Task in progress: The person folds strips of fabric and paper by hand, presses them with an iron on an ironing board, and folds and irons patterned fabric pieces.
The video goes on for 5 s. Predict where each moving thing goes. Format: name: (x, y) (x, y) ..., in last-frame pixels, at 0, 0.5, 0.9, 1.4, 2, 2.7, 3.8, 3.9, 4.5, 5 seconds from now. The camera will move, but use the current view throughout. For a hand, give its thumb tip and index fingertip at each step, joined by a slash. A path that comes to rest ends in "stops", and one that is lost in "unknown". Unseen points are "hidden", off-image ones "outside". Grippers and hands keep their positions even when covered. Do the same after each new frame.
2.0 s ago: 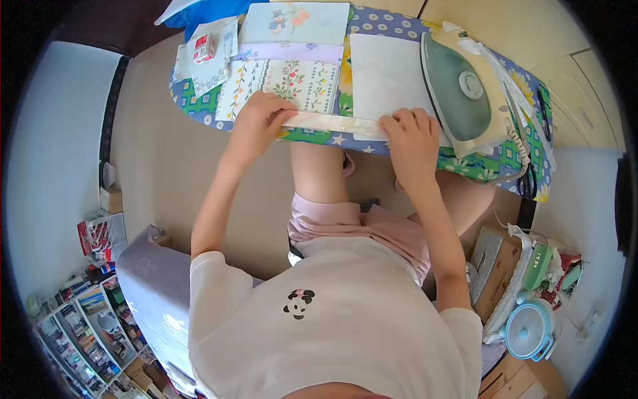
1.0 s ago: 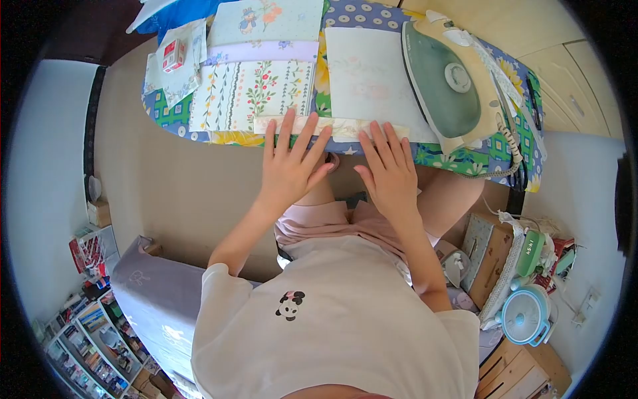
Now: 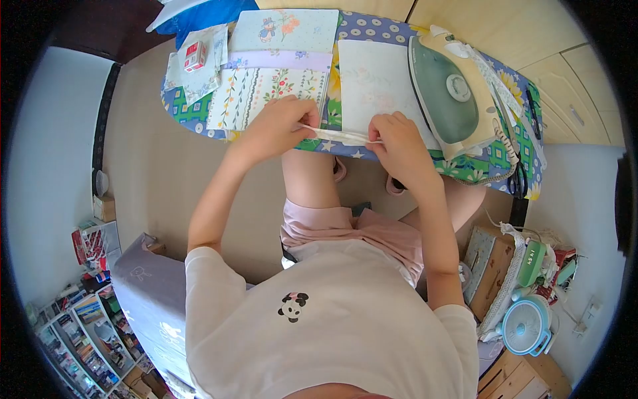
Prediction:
cream fabric strip: (339, 136) (332, 139) (329, 138) (289, 128) (257, 111) (258, 110) (261, 110) (261, 110) (253, 110) (253, 112)
left hand: (308, 134)/(308, 124) (295, 137)/(294, 132) (287, 132)/(286, 130) (245, 125)/(251, 123) (214, 112)/(215, 110) (205, 107)/(208, 106) (206, 109)/(208, 106) (206, 108)/(208, 106) (299, 141)/(291, 110) (323, 151)/(304, 111)
right hand: (370, 145)/(377, 137) (368, 149)/(376, 149) (368, 143)/(377, 145) (335, 127)/(348, 127) (305, 114)/(315, 110) (314, 111)/(315, 107) (314, 111)/(319, 107) (313, 110)/(318, 107) (312, 111)/(317, 108) (322, 107)/(327, 104)

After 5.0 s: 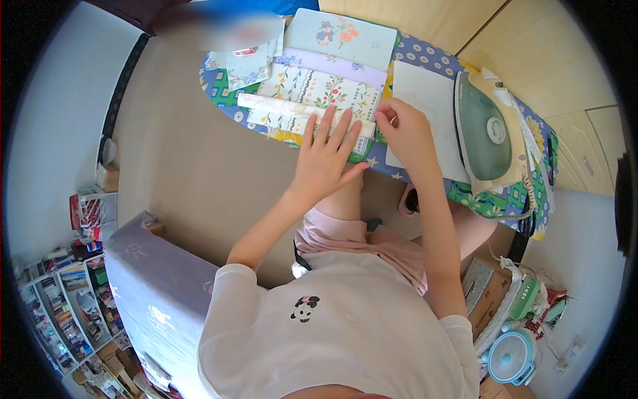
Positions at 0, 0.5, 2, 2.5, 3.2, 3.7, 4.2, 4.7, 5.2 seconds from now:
left hand: (365, 166)/(357, 123) (365, 166)/(357, 126) (295, 139)/(284, 100) (297, 143)/(291, 102) (334, 153)/(330, 112) (286, 132)/(290, 103) (257, 113)/(258, 96) (251, 102)/(246, 96) (251, 97)/(250, 96)
right hand: (374, 124)/(378, 121) (379, 149)/(374, 130) unknown

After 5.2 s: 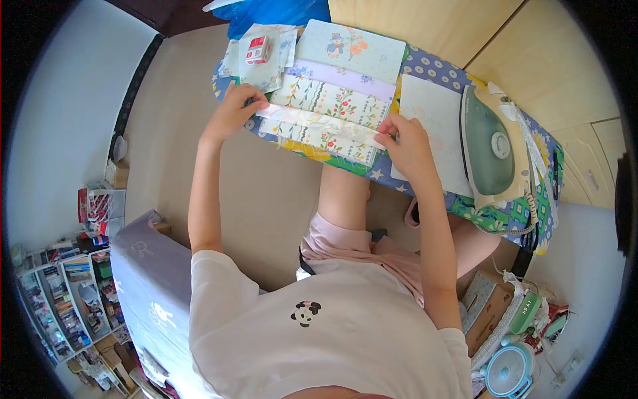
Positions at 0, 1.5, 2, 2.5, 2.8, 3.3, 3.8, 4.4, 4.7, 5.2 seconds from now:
cream fabric strip: (320, 123) (333, 129) (356, 128) (433, 245) (428, 257) (460, 300) (509, 262) (526, 273) (537, 268) (527, 263)
cream and green iron: (494, 147) (499, 154) (523, 172) (471, 150) (435, 145) (439, 141) (439, 148) stops
left hand: (263, 105)/(261, 105) (355, 146)/(364, 129) (352, 137)/(353, 128) (419, 241)/(420, 237) (420, 257)/(408, 247) (449, 302)/(447, 291) (504, 278)/(516, 242) (519, 271)/(529, 261) (526, 271)/(538, 261) (521, 267)/(540, 229)
right hand: (377, 140)/(382, 133) (514, 159)/(534, 131) (538, 183)/(557, 159) (490, 155)/(500, 119) (452, 139)/(470, 103) (475, 135)/(487, 110) (506, 281)/(511, 278) (521, 280)/(536, 276) (524, 276)/(549, 278) (520, 279)/(535, 277)

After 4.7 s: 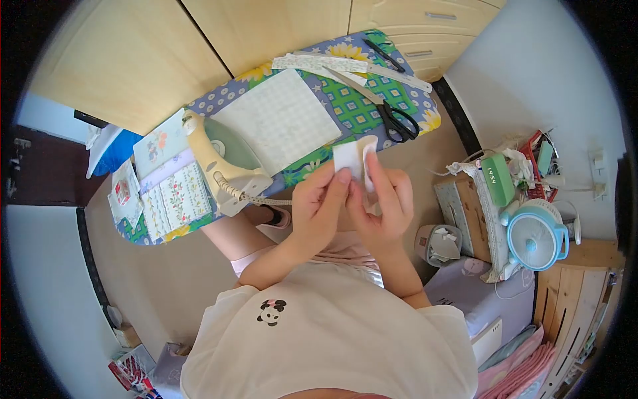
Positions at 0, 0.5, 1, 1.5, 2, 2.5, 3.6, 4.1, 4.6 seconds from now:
cream fabric strip: (356, 160) (353, 164) (337, 159) (371, 159) (376, 150) (377, 168) (369, 182) (368, 181) (359, 181)
left hand: (343, 175)/(354, 152) (347, 175)/(331, 126) (312, 154)/(304, 116) (363, 159)/(375, 135) (374, 168)/(394, 147) (368, 175)/(375, 154) (355, 182)/(356, 163) (354, 172)/(358, 161) (348, 173)/(352, 162)
right hand: (358, 180)/(372, 154) (370, 182)/(385, 165) (353, 213)/(353, 179) (384, 168)/(401, 170) (378, 173)/(385, 157) (378, 170)/(392, 166) (379, 177)/(382, 176) (379, 173)/(388, 180) (376, 163)/(383, 165)

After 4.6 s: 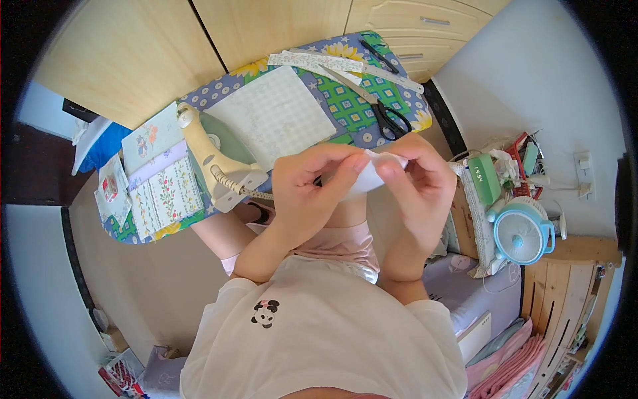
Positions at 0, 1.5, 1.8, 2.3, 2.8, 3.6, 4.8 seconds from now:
cream fabric strip: (368, 174) (377, 175) (370, 181) (355, 175) (341, 168) (344, 174) (339, 175)
left hand: (358, 165)/(361, 155) (361, 198)/(353, 187) (355, 197)/(348, 186) (364, 192)/(369, 174) (355, 187)/(358, 177) (357, 208)/(358, 199) (353, 207)/(353, 197)
right hand: (385, 157)/(391, 159) (419, 130)/(410, 124) (422, 124)/(420, 120) (377, 116)/(375, 106) (349, 101)/(352, 109) (350, 85)/(352, 93) (356, 94)/(355, 92)

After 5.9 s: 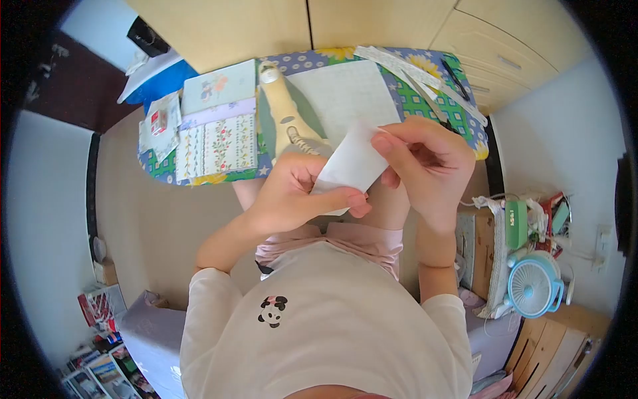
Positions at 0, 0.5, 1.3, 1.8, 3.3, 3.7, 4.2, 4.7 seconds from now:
cream fabric strip: (349, 170) (284, 169) (264, 166) (215, 151) (276, 141) (274, 142) (271, 139) (268, 142)
cream and green iron: (288, 118) (288, 118) (288, 118) (289, 111) (357, 113) (356, 111) (350, 108) (344, 104)
left hand: (359, 202)/(364, 193) (305, 182)/(313, 168) (273, 170)/(281, 167) (225, 150)/(228, 147) (316, 124)/(311, 119) (303, 138)/(314, 123) (283, 156)/(286, 140) (248, 174)/(246, 162)
right hand: (375, 142)/(370, 135) (297, 141)/(295, 140) (285, 144)/(296, 148) (278, 96)/(281, 88) (360, 107)/(355, 83) (359, 106)/(359, 80) (362, 106)/(359, 76) (293, 194)/(286, 180)

